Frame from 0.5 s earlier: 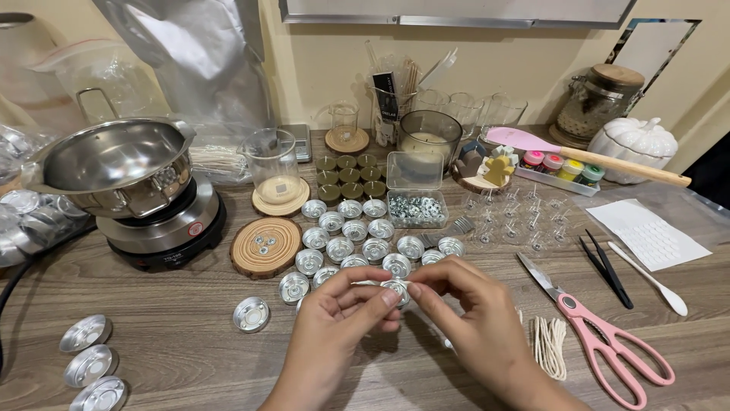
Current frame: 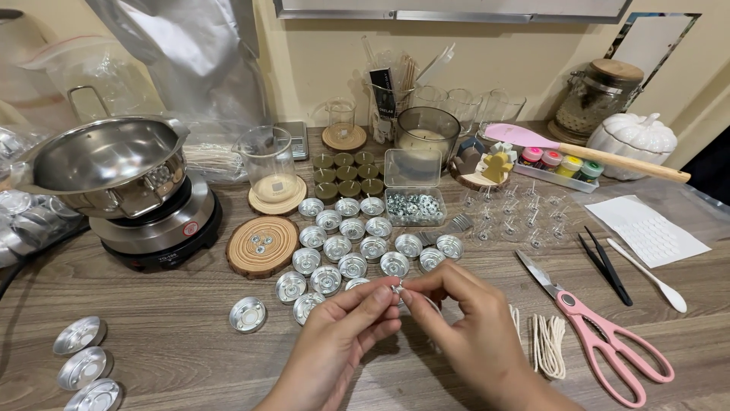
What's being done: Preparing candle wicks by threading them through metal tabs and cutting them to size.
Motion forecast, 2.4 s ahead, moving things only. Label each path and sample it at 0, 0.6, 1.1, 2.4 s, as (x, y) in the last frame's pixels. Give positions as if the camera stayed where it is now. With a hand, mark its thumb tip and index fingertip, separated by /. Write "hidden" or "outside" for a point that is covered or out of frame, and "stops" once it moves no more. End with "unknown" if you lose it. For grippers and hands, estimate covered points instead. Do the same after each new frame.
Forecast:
small metal wick tab: (395, 289) (395, 293) (397, 295) (403, 301)
white wick string: (433, 342) (445, 323) (461, 356) (477, 361)
left hand: (379, 293)/(398, 286) (391, 304)/(397, 288) (391, 307)/(397, 289) (393, 314)/(398, 295)
right hand: (411, 300)/(411, 292) (410, 305)/(413, 293) (410, 302)/(411, 268) (417, 307)/(402, 289)

